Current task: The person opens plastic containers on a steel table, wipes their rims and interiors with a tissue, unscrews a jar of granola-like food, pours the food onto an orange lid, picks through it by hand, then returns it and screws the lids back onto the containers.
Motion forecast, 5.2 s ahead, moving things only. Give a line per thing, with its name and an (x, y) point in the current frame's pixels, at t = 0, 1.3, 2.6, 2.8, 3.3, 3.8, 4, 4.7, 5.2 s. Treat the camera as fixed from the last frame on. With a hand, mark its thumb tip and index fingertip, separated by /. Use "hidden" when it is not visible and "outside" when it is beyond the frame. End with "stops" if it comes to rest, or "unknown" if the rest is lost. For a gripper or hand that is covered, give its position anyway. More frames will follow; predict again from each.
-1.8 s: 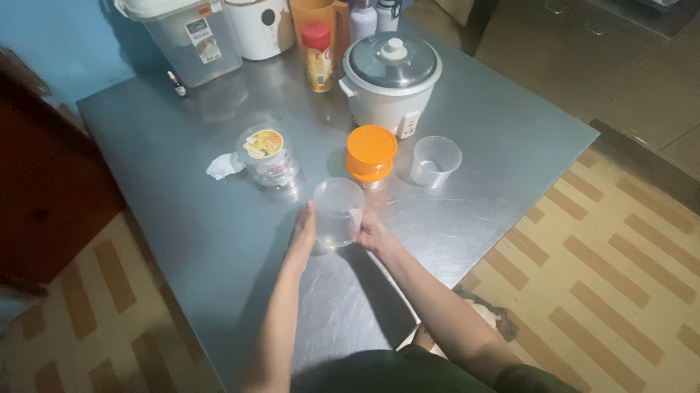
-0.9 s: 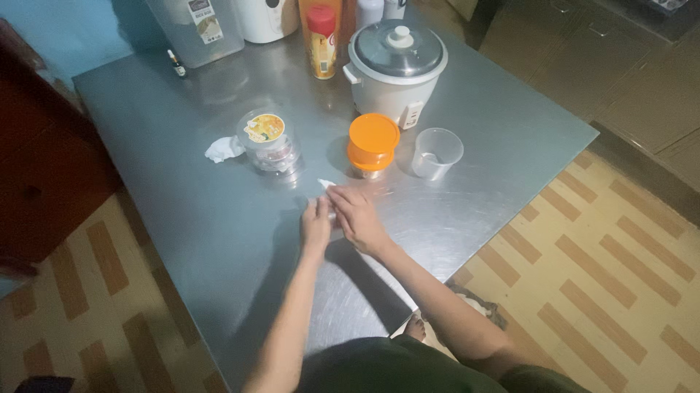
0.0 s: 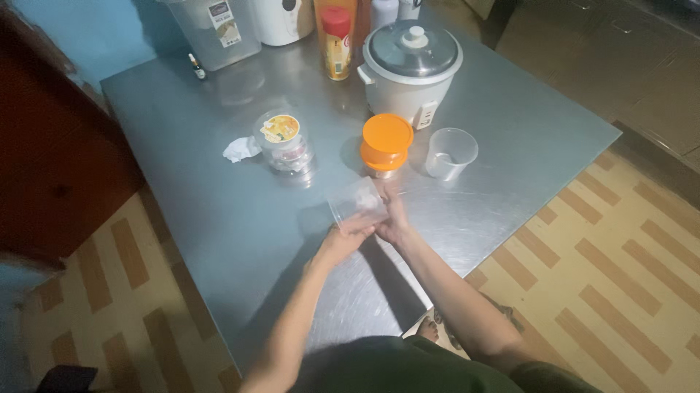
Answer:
clear plastic cup: (358, 206) (342, 202) (347, 208) (349, 207) (371, 195) (483, 117) (452, 143) (435, 153) (451, 152)
crumpled white tissue: (369, 200) (347, 198) (344, 220) (349, 223) (404, 205) hidden hidden hidden hidden
left hand: (370, 229)/(376, 217) (332, 194)/(328, 192) (342, 199)/(329, 189) (345, 200)/(335, 190) (363, 189)/(350, 185) (417, 186)/(408, 181) (420, 185)/(412, 179) (413, 179)/(404, 164) (410, 151)/(397, 126)
right hand: (383, 185)/(366, 187) (360, 185)/(353, 199) (356, 222)/(351, 206) (354, 218)/(342, 209) (389, 205)/(379, 198) (484, 150)/(480, 147) (464, 162)/(458, 164) (447, 173)/(448, 173) (470, 150)/(460, 137)

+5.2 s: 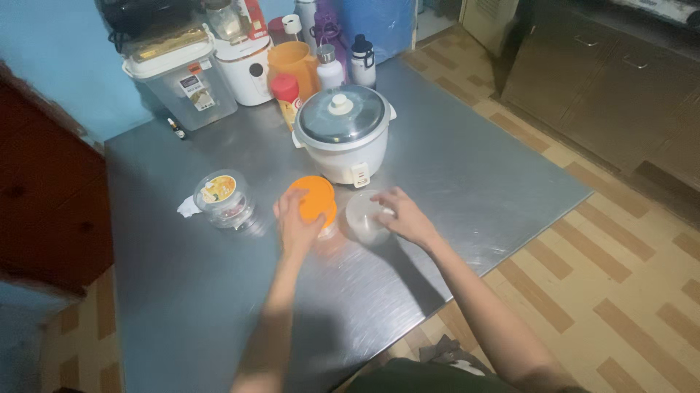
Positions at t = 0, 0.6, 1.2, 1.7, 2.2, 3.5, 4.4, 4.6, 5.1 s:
crumpled white tissue: hidden (360, 245) (330, 272) (335, 272) (319, 287) (254, 299) (229, 293) (252, 282) (286, 278)
clear tub with orange label: (313, 207) (304, 202) (325, 258) (330, 262) (327, 267) (253, 288) (256, 277) (279, 266) (314, 268)
round orange lid: (311, 195) (302, 190) (312, 245) (293, 248) (269, 284) hidden (267, 286) stops
left hand: (322, 215)/(306, 191) (319, 204)/(288, 178) (316, 251)/(311, 236) (279, 246)/(290, 250) (274, 284)/(249, 264) (255, 322)/(225, 270) (220, 273)/(249, 264) (249, 261)/(268, 261) (291, 249)/(315, 249)
right hand: (379, 216)/(374, 202) (362, 232)/(353, 231) (333, 231)/(313, 244) (347, 238)/(331, 243) (345, 247)/(314, 252) (254, 306)/(248, 296) (238, 297)/(229, 283) (249, 284)/(255, 275) (300, 297)/(285, 288)

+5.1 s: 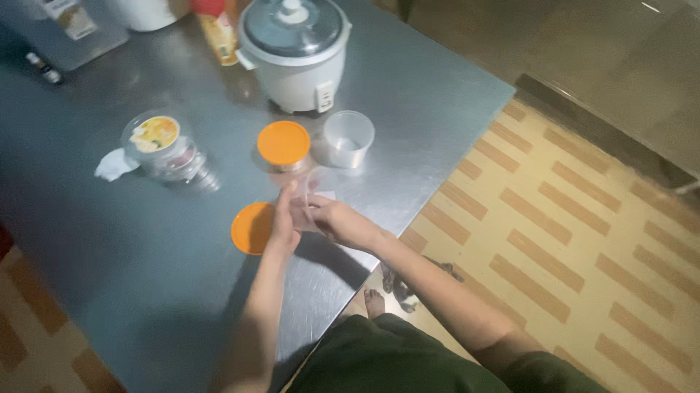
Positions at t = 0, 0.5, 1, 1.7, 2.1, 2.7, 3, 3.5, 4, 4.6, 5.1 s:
crumpled white tissue: (300, 211) (346, 188) (403, 201) (578, 291) (601, 321) (618, 297) (583, 274) (538, 246) (517, 243) (482, 239) (386, 193)
clear tub with orange label: (312, 202) (350, 196) (417, 211) (591, 295) (573, 302) (568, 276) (569, 284) (562, 290) (520, 254) (452, 229) (380, 217)
left hand: (291, 184)/(311, 180) (335, 177)/(351, 173) (425, 210)/(415, 178) (600, 306)/(602, 261) (561, 267)/(547, 264) (545, 286)/(547, 269) (551, 299)/(556, 281) (590, 336)/(593, 291) (538, 279)/(537, 264) (436, 224)/(435, 212) (382, 214)/(383, 207)
right hand: (319, 226)/(302, 221) (358, 208)/(345, 184) (414, 214)/(410, 198) (631, 308)/(590, 282) (613, 285)/(597, 286) (617, 298)/(615, 292) (584, 257)/(580, 249) (545, 245)/(523, 240) (530, 256)/(522, 244) (478, 257)/(481, 246) (395, 189)/(384, 189)

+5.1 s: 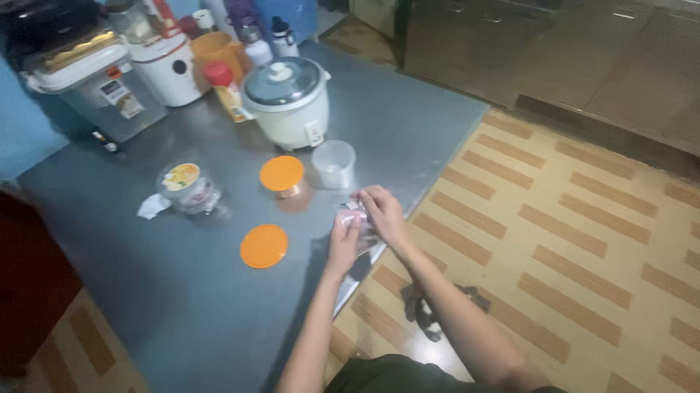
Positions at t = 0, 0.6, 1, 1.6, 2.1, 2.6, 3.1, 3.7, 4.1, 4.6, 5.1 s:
crumpled white tissue: (357, 200) hidden hidden hidden (322, 252) hidden hidden (311, 224) (335, 215) (303, 245) (334, 246)
clear tub with orange label: (355, 222) (288, 213) (295, 214) (305, 224) (326, 239) (332, 228) (307, 220) (308, 223) (273, 214) (299, 226) (334, 221)
left hand: (357, 219)/(360, 215) (290, 229)/(296, 226) (300, 236)/(302, 229) (316, 251)/(314, 225) (337, 260)/(307, 217) (341, 250)/(319, 205) (321, 244)/(295, 201) (319, 243)/(289, 203) (290, 224)/(260, 205) (309, 252)/(284, 211) (279, 265)/(269, 222)
right hand: (363, 196)/(355, 197) (295, 216)/(281, 216) (310, 227)/(297, 231) (327, 214)/(322, 207) (330, 252)/(326, 248) (319, 221)/(316, 215) (319, 239)/(320, 237) (308, 222)/(304, 220) (337, 200)/(329, 201) (328, 207)/(288, 224) (357, 210)/(325, 219)

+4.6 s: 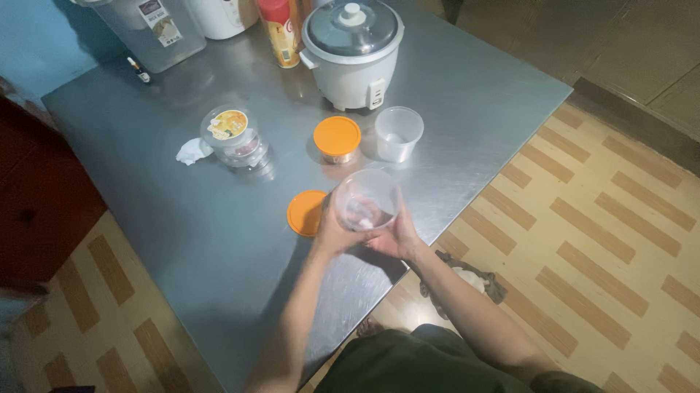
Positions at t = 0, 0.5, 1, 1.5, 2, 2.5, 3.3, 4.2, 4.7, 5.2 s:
crumpled white tissue: (366, 223) (395, 227) (389, 237) (376, 233) hidden hidden hidden hidden hidden hidden
clear tub with orange label: (366, 202) (399, 200) (391, 203) (381, 201) (385, 204) (389, 203) (452, 171) (441, 124) (452, 123) (442, 131)
round orange lid: (311, 213) (315, 212) (326, 177) (377, 182) (383, 189) (385, 188) (458, 160) (448, 113) (459, 112) (448, 121)
left hand: (377, 233)/(351, 184) (326, 235)/(318, 189) (344, 190)/(304, 148) (381, 206)/(358, 154) (382, 223)/(376, 163) (391, 223)/(396, 160) (461, 186)/(472, 120) (450, 73)/(438, 84) (452, 80)/(445, 89) (446, 89)/(438, 94)
right hand: (400, 185)/(352, 197) (428, 192)/(388, 196) (421, 195)/(383, 196) (413, 183)/(374, 187) (410, 184)/(374, 193) (408, 182)/(377, 193) (475, 158)/(454, 166) (472, 109)/(452, 121) (490, 103)/(462, 108) (476, 115)/(451, 121)

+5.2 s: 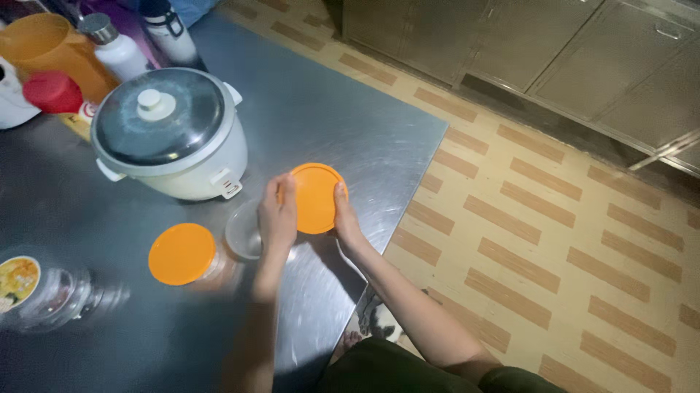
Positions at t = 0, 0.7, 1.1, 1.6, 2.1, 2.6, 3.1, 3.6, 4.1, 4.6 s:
crumpled white tissue: hidden hidden hidden hidden (241, 305) (214, 359) (212, 366) (210, 372) (208, 379) (195, 392)
clear tub with orange label: (313, 205) (333, 200) (326, 216) stops
round orange lid: (313, 198) (334, 191) (325, 207) stops
orange-lidded jar of granola: (189, 257) (189, 257) (198, 244) (198, 253) (224, 292) (188, 337) (178, 345) (172, 356) (178, 362) (166, 374)
left hand: (288, 178)/(288, 176) (257, 236)/(227, 224) (218, 242)/(196, 230) (224, 271)/(204, 249) (205, 291)/(202, 288) (172, 349)/(169, 336) (158, 356)/(151, 357) (144, 373)/(148, 379) outside/(157, 376) outside/(135, 384)
right hand: (342, 185)/(323, 187) (352, 188)/(358, 196) (348, 206)/(356, 188) (297, 240)/(296, 232) (248, 297)/(256, 275) (218, 306)/(193, 321) (203, 325)/(194, 318) (209, 323)/(197, 323) (232, 310)/(182, 355) (221, 326)/(167, 369)

